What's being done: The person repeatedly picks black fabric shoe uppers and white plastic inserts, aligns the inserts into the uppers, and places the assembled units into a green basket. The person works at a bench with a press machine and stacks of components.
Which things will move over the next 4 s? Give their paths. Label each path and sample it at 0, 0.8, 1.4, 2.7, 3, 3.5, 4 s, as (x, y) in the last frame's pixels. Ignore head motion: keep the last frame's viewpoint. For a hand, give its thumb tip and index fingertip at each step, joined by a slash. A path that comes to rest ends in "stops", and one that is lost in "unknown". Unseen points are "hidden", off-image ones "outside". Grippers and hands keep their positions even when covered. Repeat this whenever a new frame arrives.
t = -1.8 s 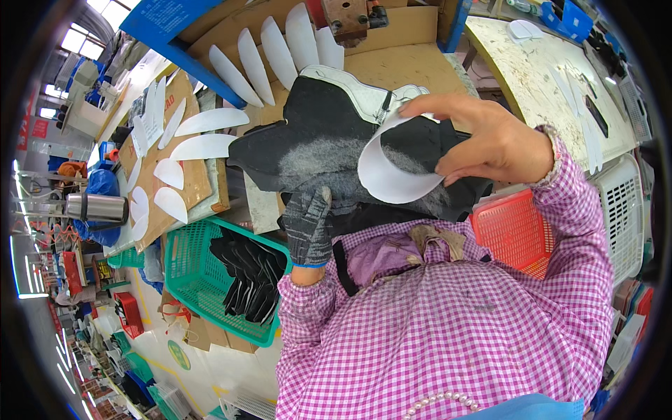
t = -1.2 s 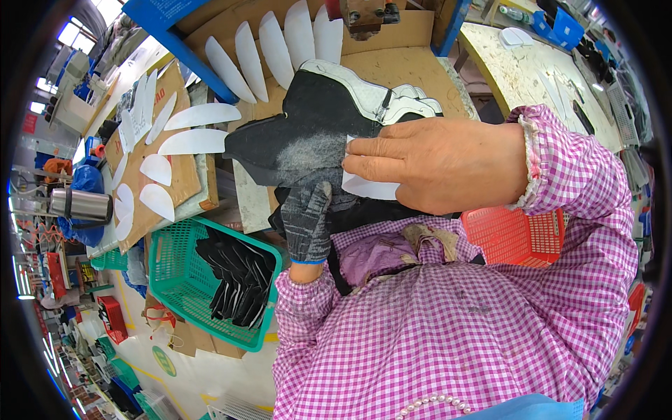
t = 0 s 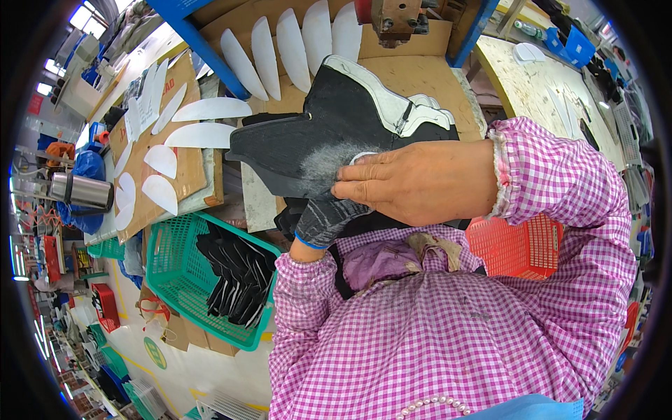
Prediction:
black shoe upper with white collar: (349, 139) (364, 139) (358, 147) (403, 174) (424, 184) (215, 196) (245, 177)
white curved plastic insert: (362, 157) (364, 172) (358, 177) hidden hidden (232, 224) (271, 198)
left hand: (363, 190)/(357, 161) (332, 171)/(329, 166) (327, 178)/(318, 171) (403, 209)/(389, 179) (429, 218)/(416, 192) (186, 261)/(181, 246) (244, 234)/(242, 225)
right hand: (385, 205)/(345, 187) (429, 200)/(425, 192) (414, 214)/(406, 203) (391, 234)/(381, 195) (399, 228)/(391, 196) (352, 279)/(329, 248) (277, 197)/(274, 181)

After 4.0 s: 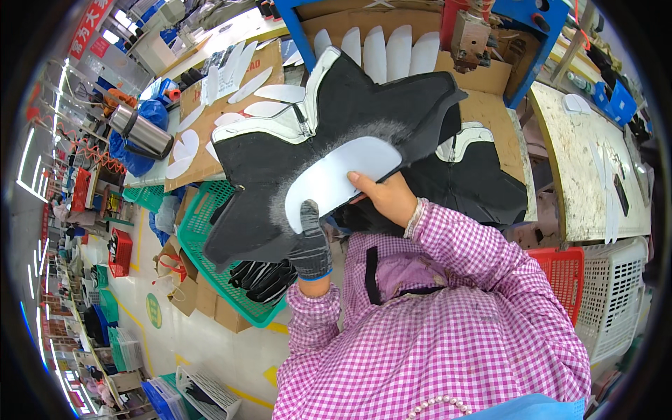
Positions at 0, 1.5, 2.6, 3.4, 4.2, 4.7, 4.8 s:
black shoe upper with white collar: (320, 152) (192, 220) hidden hidden hidden hidden hidden
black shoe upper with white collar: (462, 184) (462, 184) (422, 202) (378, 174) (367, 113) (475, 133) (473, 125)
left hand: (304, 202)/(302, 197) (213, 249)/(208, 243) (303, 231)/(305, 215) (335, 188)/(346, 173) (303, 133)/(304, 127) (380, 101)/(397, 102) (374, 94)/(391, 95)
right hand: (347, 174)/(345, 162) (353, 243)/(320, 233) (444, 191)/(457, 158) (486, 127)/(475, 116) (486, 95)/(479, 87) (565, 155)/(562, 145) (562, 149)/(559, 140)

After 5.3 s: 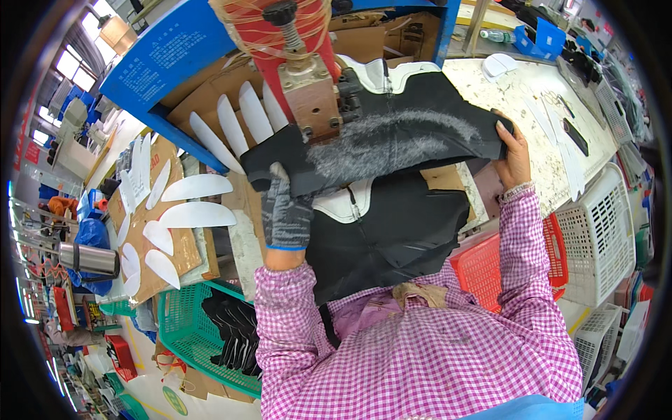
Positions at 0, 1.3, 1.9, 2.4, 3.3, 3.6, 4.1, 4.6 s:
black shoe upper with white collar: (388, 131) (378, 161) (353, 175) (352, 218) (337, 241) stops
white curved plastic insert: (196, 215) (196, 215) (196, 215) (196, 215) (196, 215) (170, 228) (240, 275) (350, 322)
left hand: (264, 172)/(278, 166) (257, 195)/(270, 180) (236, 213)/(254, 195) (258, 263)/(248, 246) (221, 200)/(218, 175) (192, 236)/(158, 214) (195, 266)/(202, 239) (324, 306)/(338, 267)
right hand: (492, 122)/(487, 110) (485, 134)/(478, 120) (466, 136)/(459, 122) (470, 176)/(464, 161) (483, 179)/(479, 174) (447, 198)/(443, 183) (338, 313)/(320, 300) (368, 282)/(370, 270)

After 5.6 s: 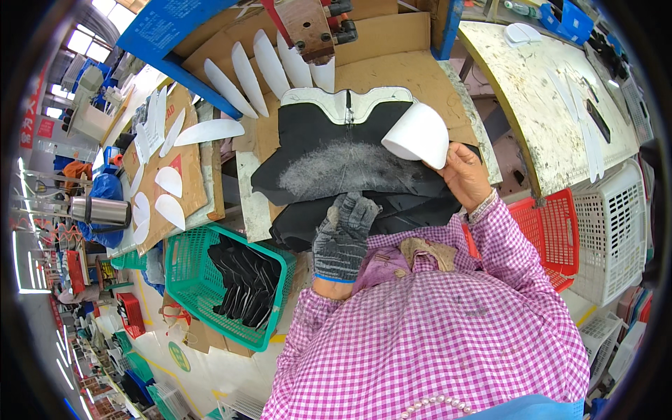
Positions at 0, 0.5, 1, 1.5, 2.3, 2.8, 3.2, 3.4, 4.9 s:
black shoe upper with white collar: (352, 157) (345, 143) (341, 135) (327, 133) (325, 131) (319, 116) (312, 112) (306, 116) (325, 164)
white curved plastic insert: (418, 134) (409, 144) (391, 153) (334, 147) (335, 149) (333, 125) (337, 144) (326, 144) (327, 189)
left hand: (324, 214)/(346, 195) (355, 182)/(340, 169) (357, 179)/(326, 158) (359, 175)/(327, 155) (347, 172)/(333, 143) (356, 151)/(353, 132) (325, 138)/(315, 125) (307, 142)/(298, 134) (304, 195)/(305, 188)
right hand: (451, 150)/(444, 153) (439, 156)/(438, 162) (435, 151)/(434, 144) (378, 164)/(332, 143) (371, 165)/(336, 146) (359, 162)/(320, 148) (388, 140)/(348, 118) (412, 163)/(382, 122) (344, 220)/(331, 183)

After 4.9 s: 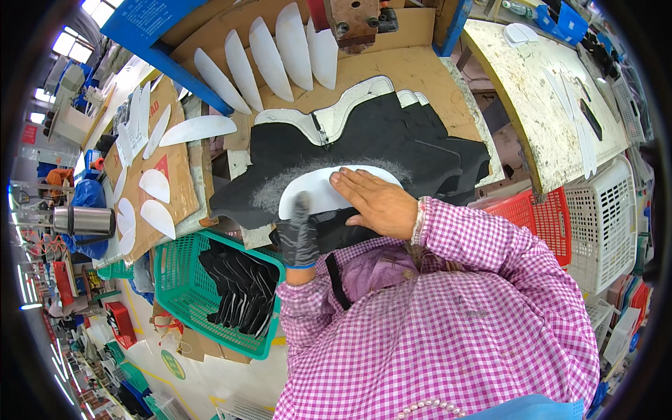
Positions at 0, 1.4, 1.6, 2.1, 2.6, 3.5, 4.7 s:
black shoe upper with white collar: (331, 163) (261, 189) (252, 189) (240, 247) (259, 297) (167, 273) hidden
white curved plastic insert: (331, 189) (274, 213) (272, 217) hidden hidden hidden hidden
black shoe upper with white collar: (446, 157) (446, 157) (446, 157) (446, 157) (446, 157) (446, 157) (385, 203)
left hand: (307, 197)/(307, 189) (229, 236)/(231, 224) (229, 245)/(228, 237) (288, 214)/(259, 207) (182, 336)/(196, 318) (194, 298)/(190, 292) (304, 248)/(315, 237)
right hand: (352, 222)/(337, 184) (361, 273)/(342, 246) (316, 256)/(291, 207) (300, 233)/(264, 206) (267, 242)/(222, 261) (325, 266)/(286, 264) (372, 147)/(382, 107)

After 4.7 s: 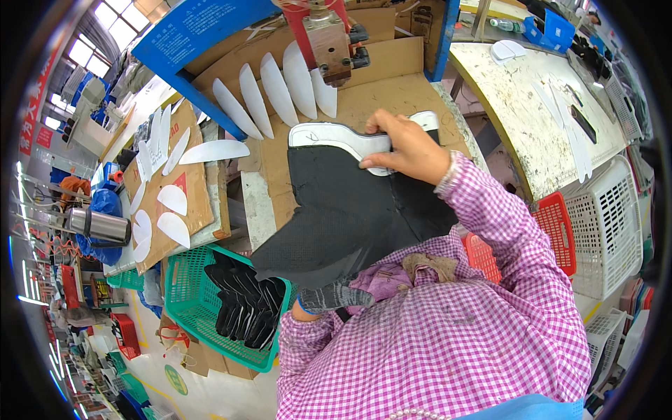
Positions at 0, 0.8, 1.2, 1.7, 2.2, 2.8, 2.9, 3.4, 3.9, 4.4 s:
black shoe upper with white collar: (373, 210) (321, 152) (311, 149) (362, 111) (367, 126) (292, 135) (291, 128) (406, 113) (382, 157) (376, 196)
left hand: (306, 256)/(315, 246) (278, 185)/(270, 176) (232, 199)/(236, 184) (241, 136)/(269, 120) (266, 146)/(285, 135) (206, 184)/(218, 168) (205, 178)/(218, 162) (293, 135)/(316, 124) (281, 187)/(311, 176) (259, 250)/(272, 244)
right hand: (363, 165)/(370, 130) (424, 114)/(417, 105) (422, 97)/(414, 88) (467, 95)/(462, 83) (480, 101)/(473, 91) (410, 83)/(402, 74) (410, 74)/(401, 66) (515, 106)/(509, 94) (487, 134)/(484, 125) (355, 93)/(358, 91)

